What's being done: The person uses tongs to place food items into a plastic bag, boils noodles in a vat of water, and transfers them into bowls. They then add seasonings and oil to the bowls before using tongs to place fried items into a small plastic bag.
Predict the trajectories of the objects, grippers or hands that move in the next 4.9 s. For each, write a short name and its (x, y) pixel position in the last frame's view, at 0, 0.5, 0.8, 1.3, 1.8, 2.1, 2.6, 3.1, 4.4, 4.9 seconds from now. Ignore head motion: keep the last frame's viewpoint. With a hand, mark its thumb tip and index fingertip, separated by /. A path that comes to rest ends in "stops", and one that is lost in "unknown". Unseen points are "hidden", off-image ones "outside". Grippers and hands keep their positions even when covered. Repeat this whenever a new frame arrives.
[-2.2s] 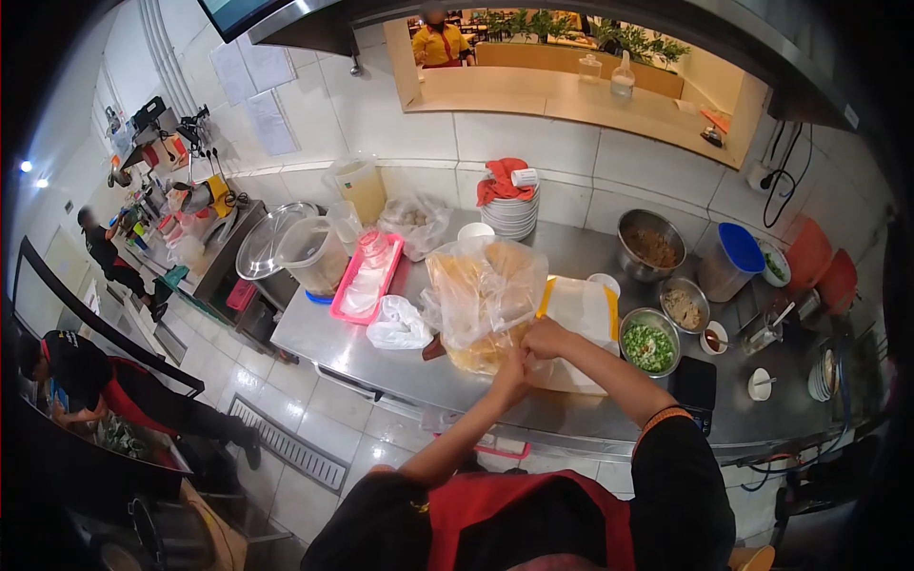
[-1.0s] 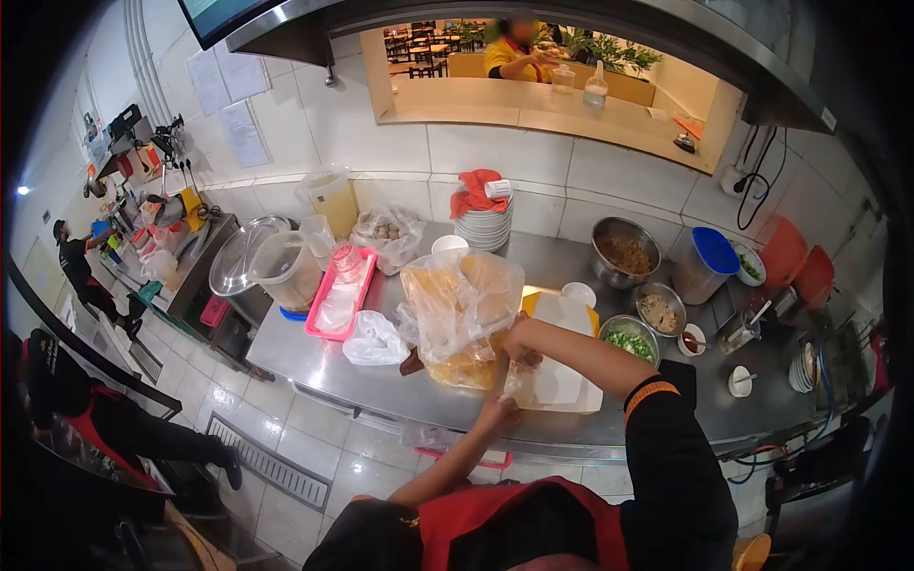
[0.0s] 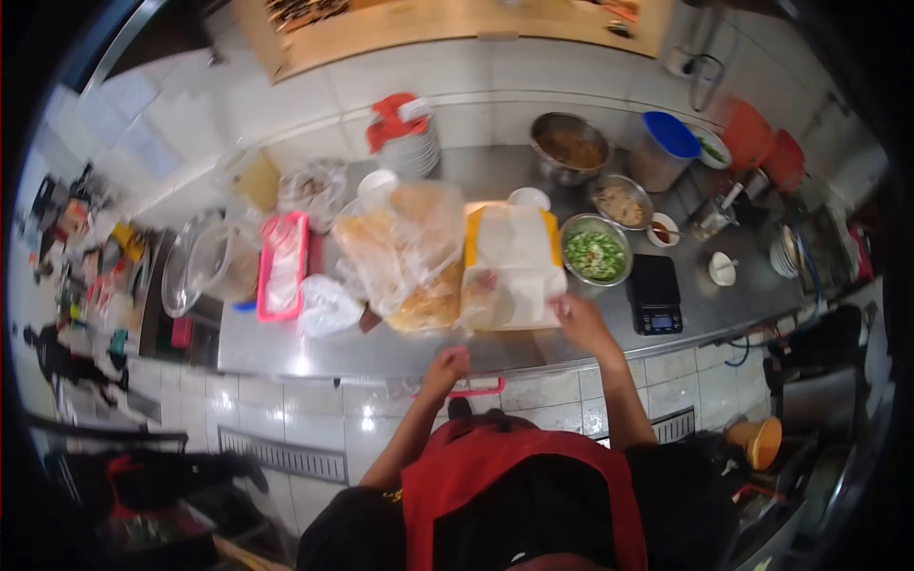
left hand: (465, 360)/(465, 351) (535, 389)/(545, 371) (528, 406)/(542, 387) (518, 402)/(530, 378) (533, 396)/(536, 375) (621, 405)/(621, 395) (782, 383)/(782, 379) (741, 357)/(738, 358) (850, 215)/(846, 226) (858, 233)/(852, 240)
right hand: (557, 314)/(551, 306) (578, 501)/(587, 501) (523, 526)/(520, 527) (546, 510)/(544, 508) (620, 525)/(616, 522) (717, 469)/(716, 465) (728, 474)/(723, 476) (800, 419)/(800, 418) (845, 248)/(843, 250) (845, 263)/(844, 264)

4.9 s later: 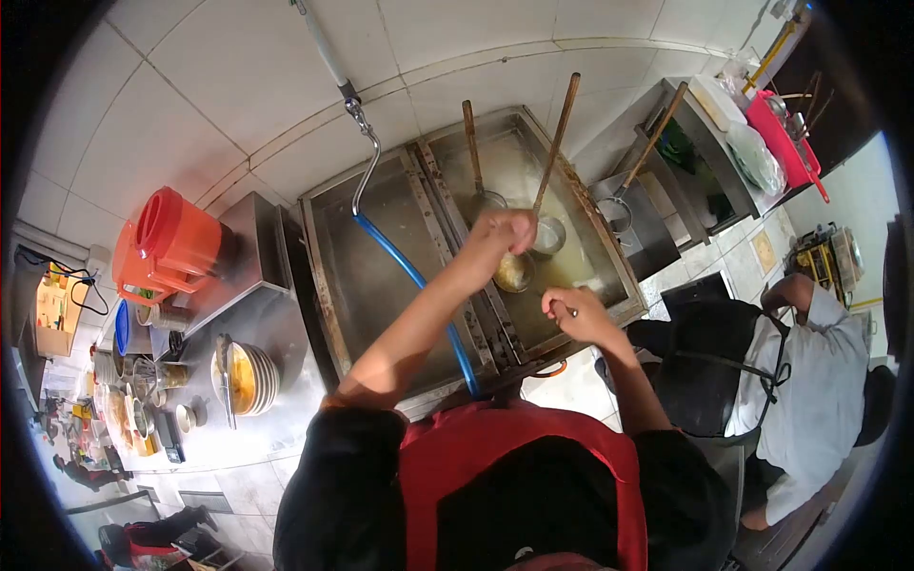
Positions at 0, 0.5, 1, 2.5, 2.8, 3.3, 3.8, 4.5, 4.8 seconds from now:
wooden-handled metal noodle strainer: (513, 271) (513, 276) (529, 285) (507, 266) stops
blue water hose: (454, 335) (454, 335) (454, 335) (441, 305) (437, 306) (431, 300) (433, 318) (418, 416) (399, 470)
long thin metal chopsticks: (554, 303) (542, 306) (556, 322) (618, 299) (639, 284) (634, 258) (644, 255) (681, 250) (650, 226)
portion of yellow noodles: (510, 271) (513, 275) (525, 285) (507, 268) stops
left hand: (520, 215)/(510, 249) (519, 241)/(506, 268) (513, 241)/(506, 261) (372, 209)/(354, 212) (370, 206)/(375, 225) (375, 211)/(372, 228) (371, 215)/(380, 232) (401, 326)/(393, 342) (345, 506)/(331, 500)
right hand: (568, 299)/(561, 304) (568, 313)/(557, 319) (562, 321)/(552, 323) (668, 316)/(653, 320) (691, 313)/(674, 316) (701, 285)/(682, 292) (708, 289)/(691, 293) (714, 268)/(701, 268) (676, 221)/(665, 223)

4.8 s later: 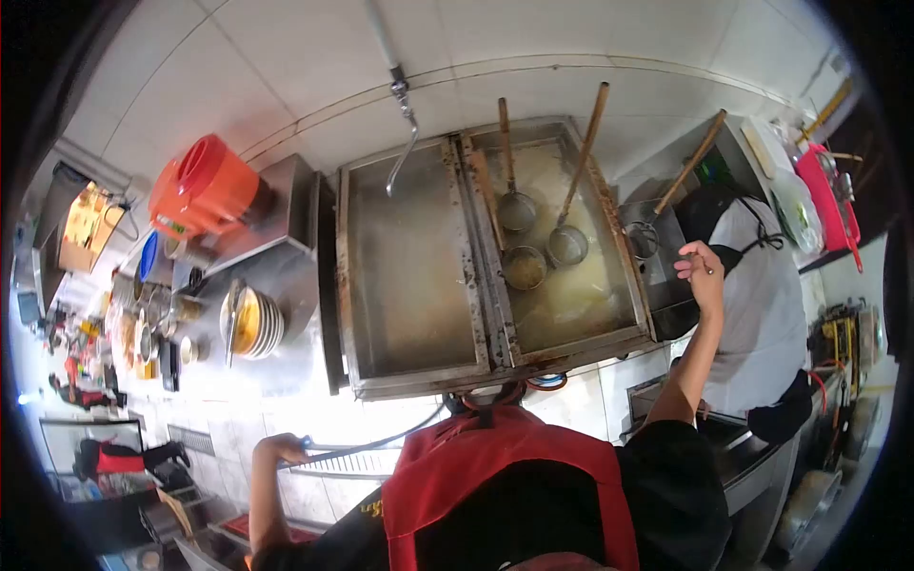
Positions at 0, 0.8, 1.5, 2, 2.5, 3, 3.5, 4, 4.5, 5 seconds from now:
wooden-handled metal noodle strainer: (524, 267) (524, 267) (546, 288) (540, 290) (534, 292) (529, 284) (524, 260) (530, 238) (553, 263) (585, 231)
blue water hose: (374, 444) (242, 462) stops
long thin metal chopsticks: (668, 253) (545, 282) (564, 319) (552, 330) (552, 323) (559, 323) (689, 337) (650, 276) hidden hidden
portion of yellow noodles: (524, 270) (524, 270) hidden hidden hidden (530, 289) (524, 261) (530, 241) (556, 269) (589, 234)
left hand: (311, 462)/(301, 454) (434, 280)/(434, 242) (560, 286)/(529, 314) (545, 304)/(513, 325) (539, 306)/(513, 327) (533, 275)/(507, 308) (496, 106)/(497, 143) (488, 117)/(500, 205) (558, 484)/(566, 466) (250, 372)/(246, 367)
right hand: (696, 252)/(684, 253) (571, 280)/(561, 289) (584, 323)/(571, 333) (571, 341)/(561, 342) (564, 333)/(553, 336) (601, 343)/(584, 346) (718, 360)/(707, 356) (661, 298)/(665, 293) (544, 320)/(531, 316) (561, 367)/(550, 338)

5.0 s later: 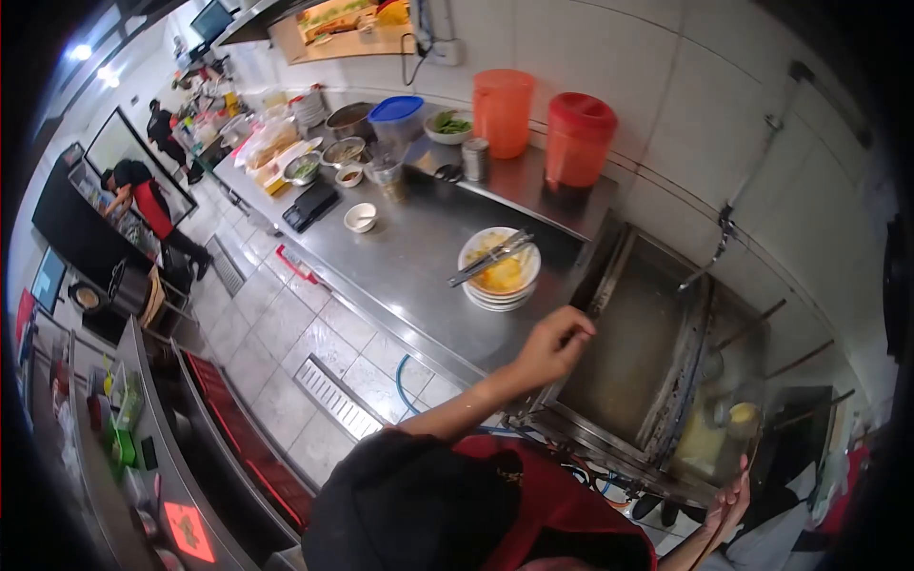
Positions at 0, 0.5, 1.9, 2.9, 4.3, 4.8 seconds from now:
wooden-handled metal noodle strainer: (743, 410) (723, 429) (758, 431) (730, 410) (722, 423) (767, 427)
white bowl with yellow residue: (498, 263) (501, 263) (422, 246) stops
metal tongs: (491, 258) (491, 258) (416, 247) (426, 248) stops
portion of yellow noodles: (743, 414) (721, 438) (754, 435) (730, 422) (720, 431) (759, 434)
left hand: (585, 339)/(589, 332) (460, 243)/(459, 237) (396, 246)/(394, 247) (463, 245)/(461, 239) (467, 257)/(480, 241) (472, 257)/(482, 258)
right hand: (746, 478)/(744, 459) (735, 478)/(732, 463) (743, 486)/(746, 473) (722, 479)/(725, 462) (721, 470)/(722, 456) (732, 481)/(734, 471)

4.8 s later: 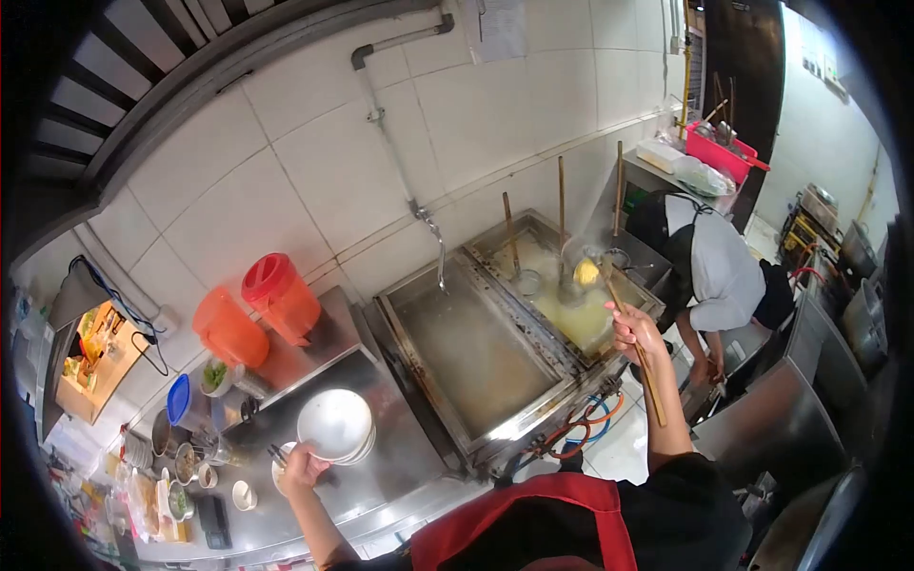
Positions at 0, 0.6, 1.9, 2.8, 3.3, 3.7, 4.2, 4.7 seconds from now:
wooden-handled metal noodle strainer: (583, 263) (547, 239) (421, 297) (478, 213) (448, 249) (412, 263) (323, 306) (265, 378)
white ceramic bowl: (334, 424) (496, 350) (459, 340) (482, 283) (478, 297) (448, 317) (398, 391) (407, 457)
portion of yellow noodles: (586, 273) (556, 261) (461, 347) (488, 290) (483, 300) (451, 320) (401, 396) (411, 459)
left hand: (312, 444)/(319, 437) (457, 350)/(469, 350) (414, 352)/(438, 347) (447, 292)/(470, 289) (438, 304)/(463, 299) (404, 329)/(430, 320) (363, 415)/(377, 402) (383, 481)/(392, 472)
right hand: (615, 312)/(609, 306) (616, 358)/(603, 339) (538, 389)/(524, 381) (567, 362)/(560, 361) (554, 366)/(550, 367) (531, 376)/(527, 378) (474, 376)/(465, 377) (355, 421)/(348, 420)

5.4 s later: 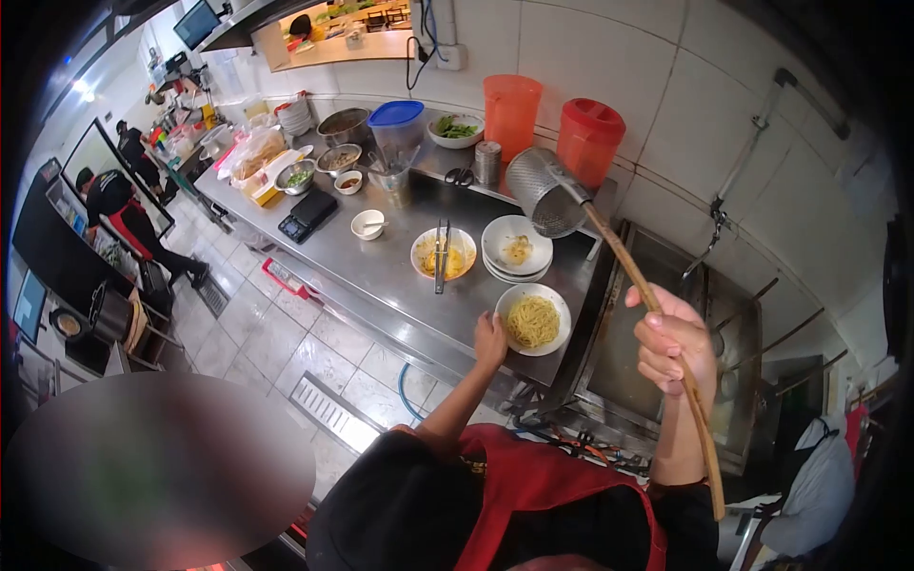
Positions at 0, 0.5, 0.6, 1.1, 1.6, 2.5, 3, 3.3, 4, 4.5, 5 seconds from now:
wooden-handled metal noodle strainer: (547, 191) (345, 257) (324, 278) (348, 261) (473, 226) (542, 232) (532, 219) (523, 221) (417, 235) (368, 262) (425, 241)
metal tongs: (441, 256) (441, 256) (441, 256) (453, 231) (494, 265) (553, 259) (572, 273) (573, 327) (584, 331) (526, 290) (523, 257)
left hand: (493, 314)/(488, 309) (403, 280)/(416, 274) (361, 288)/(373, 286) (303, 304)/(308, 302) (529, 272)/(545, 270) (597, 289)/(608, 291) (594, 304)/(594, 307) (584, 309)/(583, 312) (394, 237)/(397, 250) (333, 287)/(342, 285) (383, 273)/(399, 272)
right hand: (653, 317)/(634, 300) (459, 299)/(452, 309) (443, 283)/(448, 279) (462, 269)/(457, 247) (540, 302)/(537, 298) (575, 286)/(581, 283) (596, 315)/(604, 294) (599, 356)/(602, 336) (613, 356)/(612, 336) (559, 315)/(559, 295) (529, 275)/(531, 262)

